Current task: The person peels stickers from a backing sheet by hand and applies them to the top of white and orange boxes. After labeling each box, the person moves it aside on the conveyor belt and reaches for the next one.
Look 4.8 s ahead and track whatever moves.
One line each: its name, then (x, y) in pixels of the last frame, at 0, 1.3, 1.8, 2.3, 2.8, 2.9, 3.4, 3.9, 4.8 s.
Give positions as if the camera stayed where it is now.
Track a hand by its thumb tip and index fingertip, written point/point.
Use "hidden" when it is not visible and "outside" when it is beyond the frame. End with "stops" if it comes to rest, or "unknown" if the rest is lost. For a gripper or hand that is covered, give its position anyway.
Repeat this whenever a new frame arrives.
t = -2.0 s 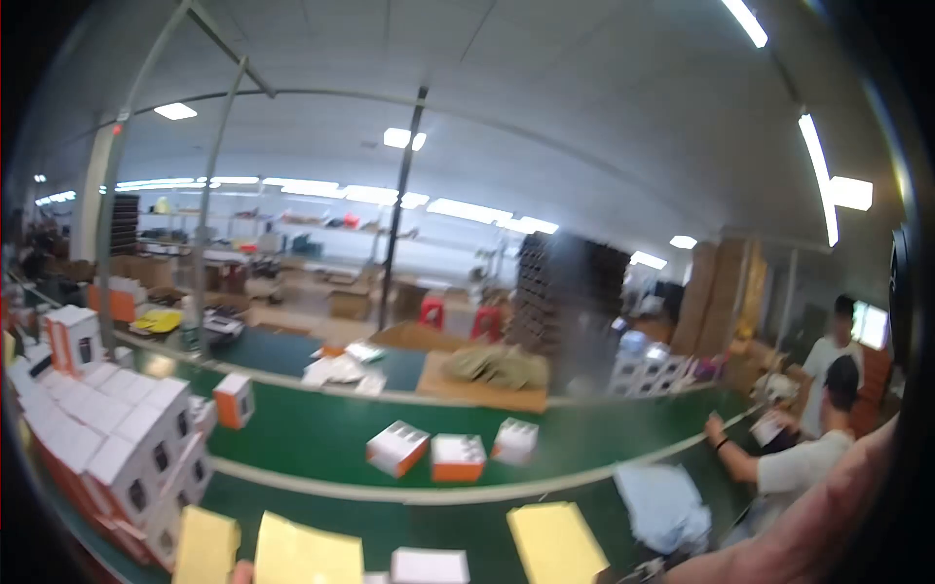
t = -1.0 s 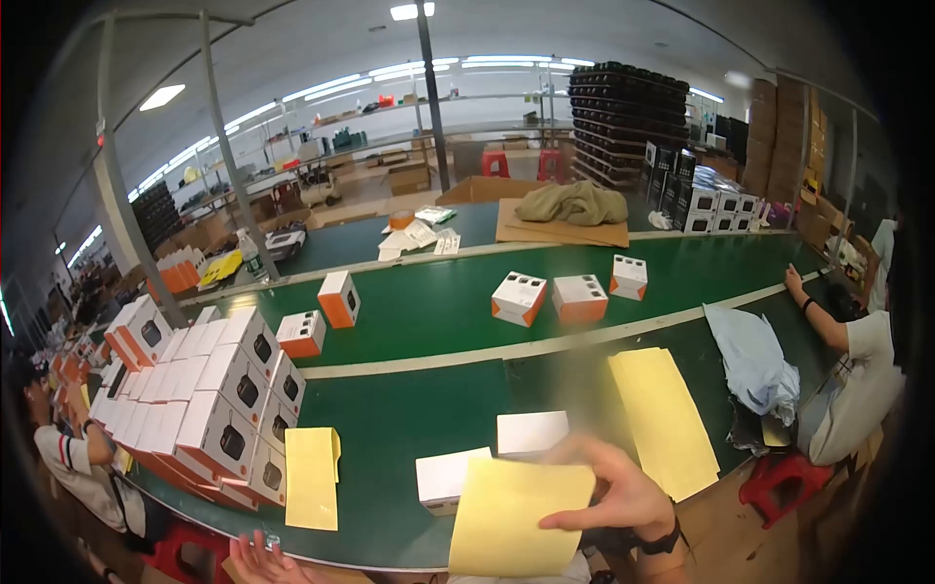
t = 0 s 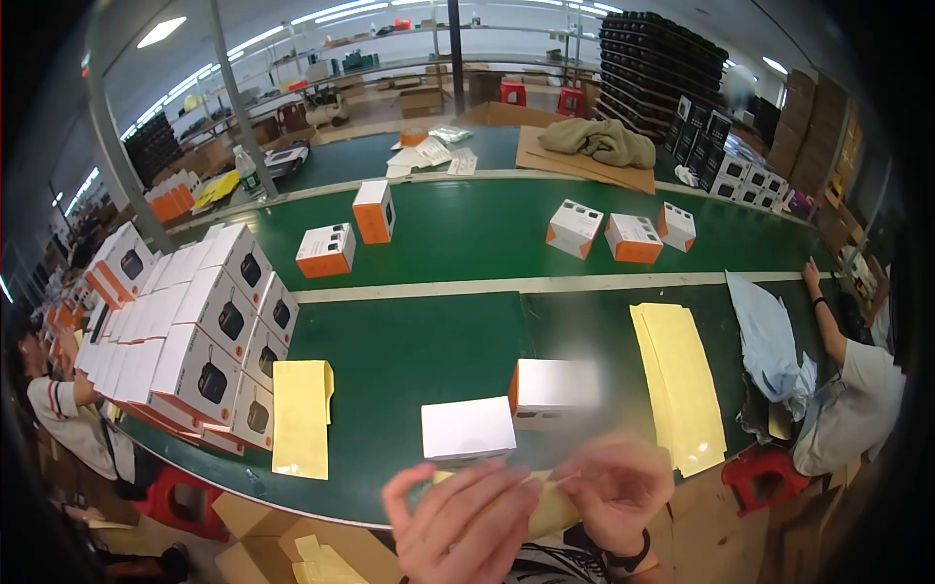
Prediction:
yellow sticker backing sheet: (544, 504) (537, 495) (536, 500) (528, 507) (486, 477) (487, 477) (499, 472) (504, 463) (624, 462)
left hand: (530, 499)/(529, 487) (521, 490)/(519, 485) (517, 485)/(517, 482) (515, 479)/(517, 469) (521, 503)/(523, 491) (538, 507)/(535, 484) (528, 506)/(524, 482) (541, 483)/(536, 457) (540, 402)/(541, 397)
right hand: (557, 480)/(584, 452) (540, 494)/(549, 481) (537, 500)/(538, 494) (546, 481)/(568, 472) (533, 502)/(534, 481) (527, 519)/(533, 488) (552, 506)/(536, 483) (544, 478)/(545, 461) (681, 423)/(682, 410)

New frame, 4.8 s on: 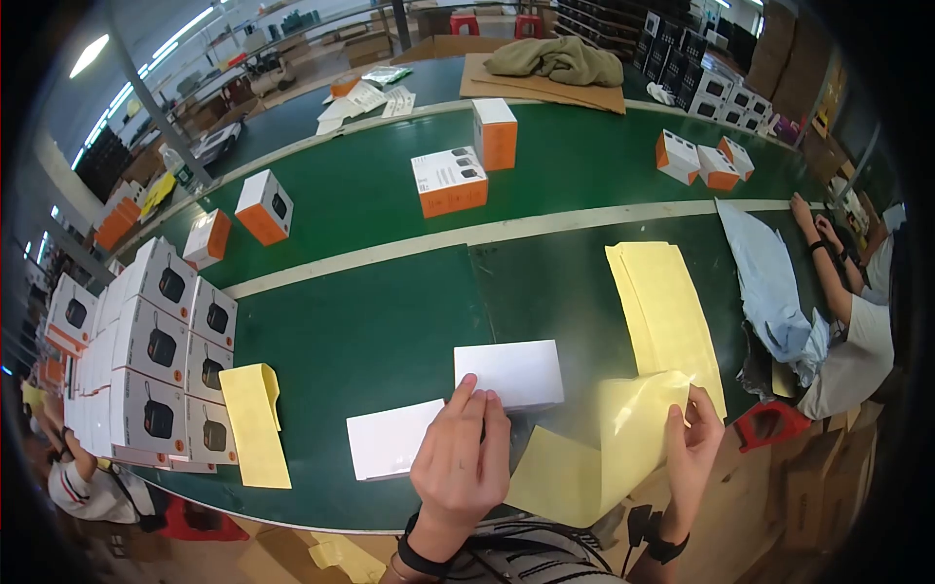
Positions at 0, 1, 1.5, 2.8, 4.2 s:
yellow sticker backing sheet: (606, 453) (599, 443) (605, 421) (641, 296) (548, 529)
white and orange box: (494, 133) (494, 133) (494, 133) (583, 210) (487, 377)
left hand: (485, 410)/(485, 404) (496, 426)/(502, 405) (493, 423)/(494, 418) (361, 208)/(349, 159) (532, 575)/(528, 548)
right hand: (675, 405)/(676, 387) (660, 395)/(660, 378) (641, 362)/(637, 344) (603, 239)/(599, 172) (610, 502)/(622, 478)

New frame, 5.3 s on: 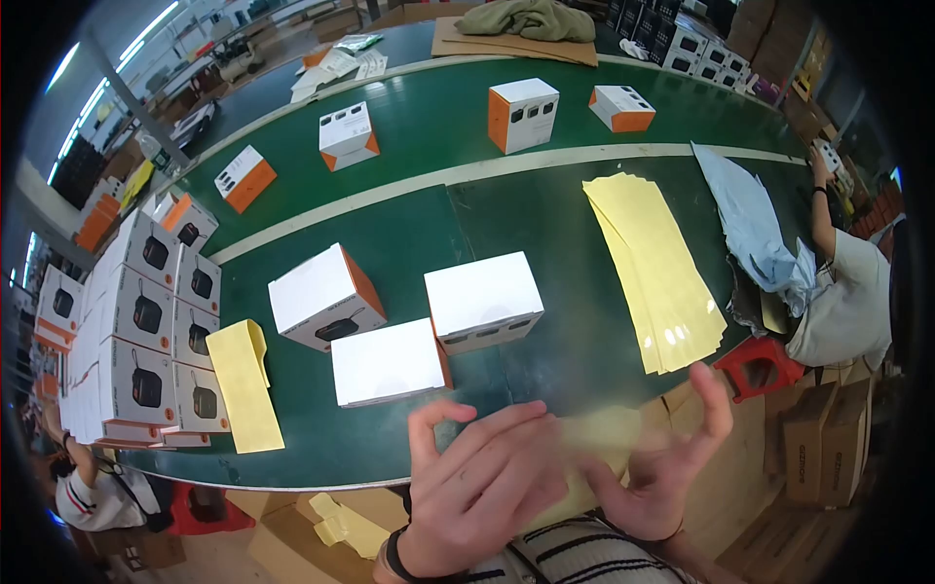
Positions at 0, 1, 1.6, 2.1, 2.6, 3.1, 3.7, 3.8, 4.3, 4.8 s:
yellow sticker backing sheet: (592, 453) (571, 448) (521, 444) (504, 451) (492, 439) (481, 434) (483, 441) (484, 441) (484, 441) (444, 417)
white and orange box: (484, 301) (484, 301) (484, 301) (484, 301) (484, 301) (484, 301) (484, 301) (484, 301) (484, 301) (474, 244)
left hand: (540, 446)/(545, 430) (519, 443)/(529, 421) (509, 443)/(426, 354) (490, 443)/(466, 383) (466, 429)/(467, 414) (468, 387)/(461, 394) (469, 389)/(466, 388) (468, 389)/(465, 388) (464, 392)/(460, 394) (419, 401)/(411, 395)
right hand: (577, 452)/(592, 423) (578, 453)/(590, 420) (569, 429)/(575, 426) (547, 443)/(527, 422) (542, 312)/(549, 300) (509, 311)/(506, 293) (525, 334)/(507, 337) (524, 333)/(508, 335) (487, 339)/(500, 276) (501, 264)/(467, 213)

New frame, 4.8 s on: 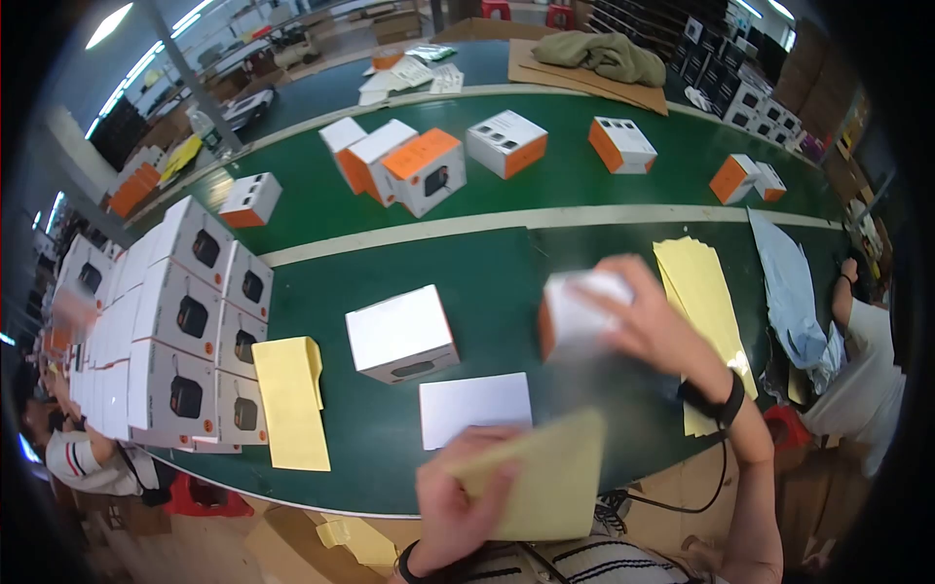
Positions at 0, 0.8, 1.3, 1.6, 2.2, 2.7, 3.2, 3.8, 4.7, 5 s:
yellow sticker backing sheet: (544, 479) (414, 490) (396, 475) (416, 507) (466, 527) (572, 532) (584, 530) (569, 514) (572, 504) (575, 501)
white and orange box: (584, 314) (616, 166) stops
white and orange box: (343, 150) (343, 150) (368, 161) (412, 141) (576, 333) (588, 327) stops
left hand: (520, 463)/(513, 457) (369, 469)/(317, 447) (345, 466)/(310, 449) (365, 491)/(329, 477) (450, 515)/(393, 478) (564, 532)/(512, 492) (556, 560)/(434, 536) (541, 528)/(544, 512) (547, 515)/(542, 477) (550, 516)/(542, 474)
right hand: (599, 333)/(578, 280) (372, 150)/(388, 94) (364, 164)/(354, 129) (397, 134)/(407, 104) (598, 363)/(558, 317) (591, 545)/(590, 539) (581, 528)/(593, 513) (575, 506)/(585, 492) (575, 479)/(584, 460) (580, 470)/(585, 454)

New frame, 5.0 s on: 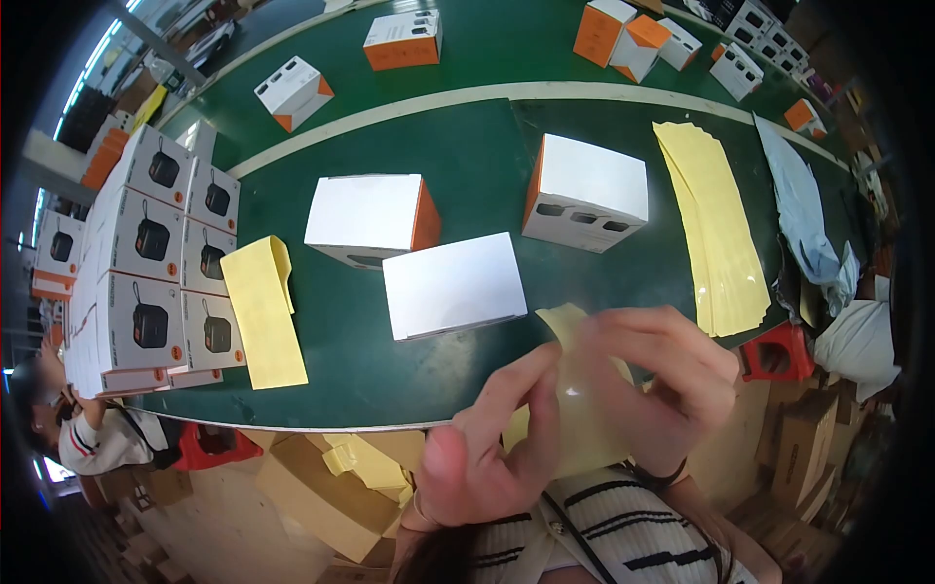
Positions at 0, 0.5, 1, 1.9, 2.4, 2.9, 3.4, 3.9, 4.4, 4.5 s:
yellow sticker backing sheet: (584, 397) (589, 391) (599, 398) (596, 366) (607, 355) (632, 360) (631, 376) (622, 383) (615, 387) (615, 389)
left hand: (552, 420)/(538, 358) (570, 421)/(559, 373) (589, 410)/(570, 350) (567, 351)/(546, 311) (563, 361)/(520, 314) (577, 365)/(595, 340) (577, 364)/(587, 337) (577, 362)/(577, 331) (567, 361)/(574, 330) (568, 366)/(577, 333)
right hand: (588, 354)/(595, 329) (595, 363)/(602, 330) (612, 364)/(619, 340) (643, 287)/(654, 268) (615, 333)/(644, 217) (636, 371)/(625, 339) (628, 371)/(619, 337) (631, 357)/(617, 329) (631, 354)/(614, 332) (636, 354)/(620, 335)

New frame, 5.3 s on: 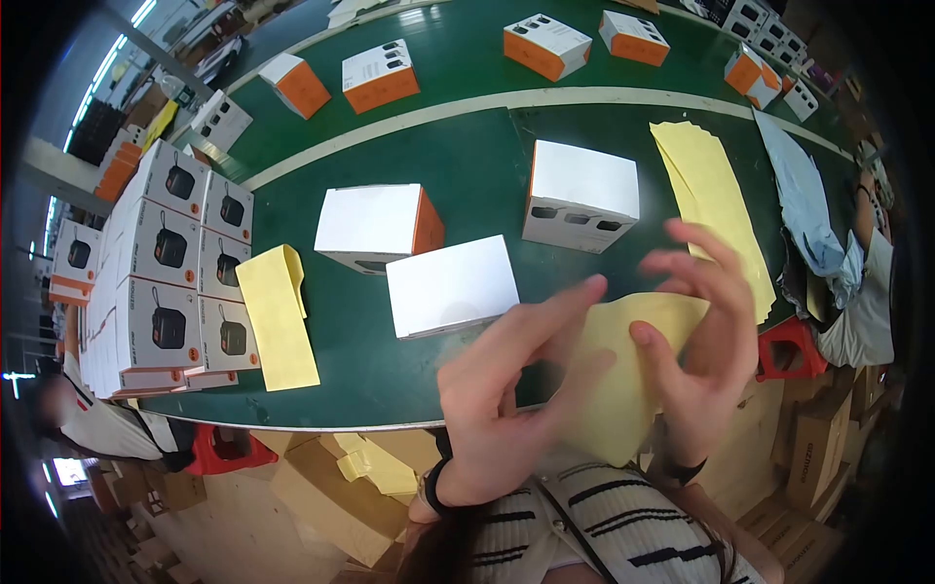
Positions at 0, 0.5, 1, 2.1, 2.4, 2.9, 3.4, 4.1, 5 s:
yellow sticker backing sheet: (621, 372) (612, 408) (617, 402) (427, 383) (413, 375) (398, 393) (424, 455) (554, 377) (564, 404)
white and orange box: (295, 85) (295, 85) (295, 85) (395, 93) (483, 168) stops
white and orange box: (221, 120) (221, 120) (221, 120) (221, 120) (221, 120) (284, 76) (335, 159) (369, 157) (369, 157)
left hand: (589, 363)/(583, 298) (581, 380)/(587, 352) (578, 387)/(608, 372) (311, 349)/(314, 346) (306, 347)/(307, 345) (297, 358)/(302, 362) (312, 370)/(329, 371) (576, 406)/(567, 355) (585, 410)/(581, 386)
right hand: (636, 322)/(674, 260) (603, 387)/(622, 339) (599, 397)/(615, 349) (392, 84)/(361, 61) (333, 109)/(316, 88) (340, 76)/(309, 59) (368, 149)/(357, 106) (598, 430)/(612, 316) (596, 385)/(609, 367)

